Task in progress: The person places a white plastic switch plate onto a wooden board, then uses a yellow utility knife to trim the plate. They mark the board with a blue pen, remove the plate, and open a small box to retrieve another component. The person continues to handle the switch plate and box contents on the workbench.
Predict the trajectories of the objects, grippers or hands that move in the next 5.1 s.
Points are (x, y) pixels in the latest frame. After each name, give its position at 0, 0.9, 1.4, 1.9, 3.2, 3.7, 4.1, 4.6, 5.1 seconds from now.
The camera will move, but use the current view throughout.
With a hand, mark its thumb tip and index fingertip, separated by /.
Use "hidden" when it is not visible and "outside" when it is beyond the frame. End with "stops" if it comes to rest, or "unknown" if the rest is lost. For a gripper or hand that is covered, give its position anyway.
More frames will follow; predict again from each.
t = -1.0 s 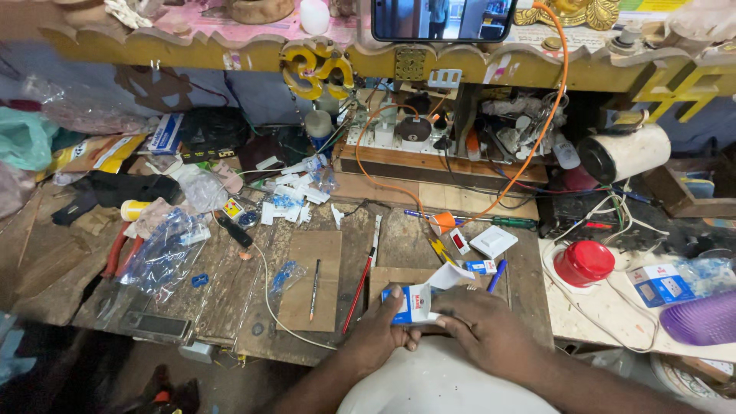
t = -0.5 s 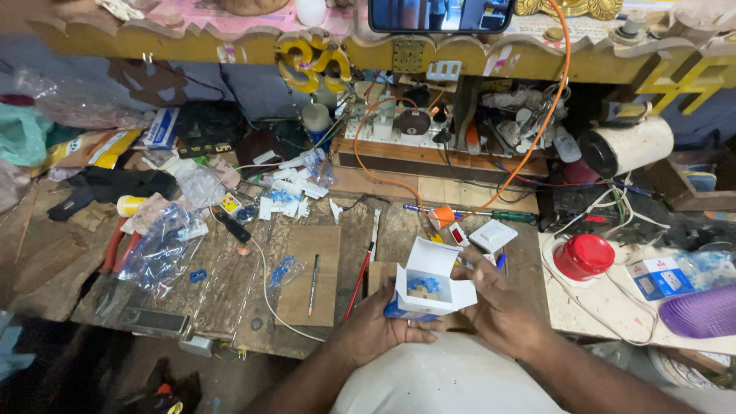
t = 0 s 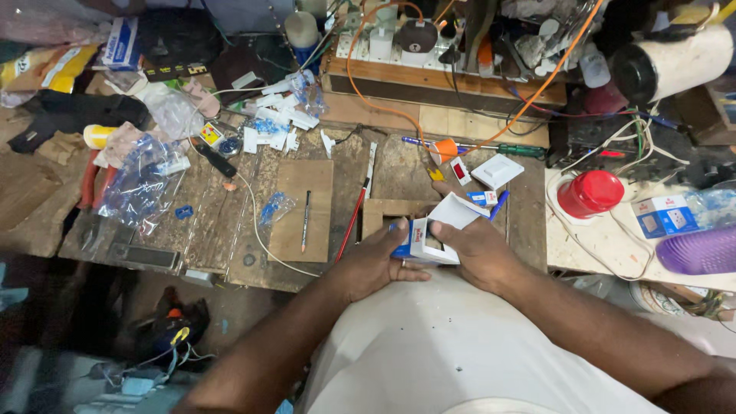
blue and white cardboard box: (423, 240) (425, 249) (420, 250) (447, 235) (550, 207) stops
blue and white cardboard box: (664, 216) (664, 216) (664, 216) (664, 216) (677, 185) (652, 212) (695, 187) (461, 237) (441, 242)
left hand: (403, 221)/(425, 229) (414, 223)/(423, 233) (400, 216)/(415, 222) (403, 220)/(413, 217) (355, 215)/(371, 213) (361, 210)/(376, 209) (356, 213)/(374, 212) (465, 245)/(458, 191) (416, 245)/(438, 213)
right hand: (433, 227)/(432, 190) (443, 231)/(430, 203) (429, 253)/(415, 222) (459, 237)/(450, 201) (672, 180)/(704, 158) (656, 194)/(695, 171) (660, 179)/(734, 180) (471, 262)/(478, 208) (458, 270)/(456, 206)

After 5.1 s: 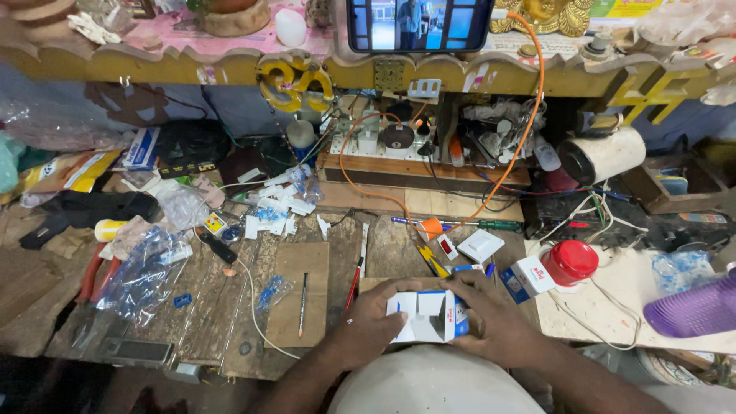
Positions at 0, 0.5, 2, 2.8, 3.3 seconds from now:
blue and white cardboard box: (435, 316) (435, 329) (406, 335) (403, 333) (429, 335)
white plastic switch plate: (481, 245) (481, 245) (474, 247) (483, 229) (498, 283)
left hand: (411, 319)/(428, 288) (418, 304)/(417, 284) (411, 365)/(412, 303) (406, 359)/(407, 297) (417, 371)/(439, 297)
right hand: (453, 344)/(444, 281) (454, 358)/(439, 294) (474, 252)/(472, 219) (488, 240)/(479, 214) (502, 325)/(489, 267)

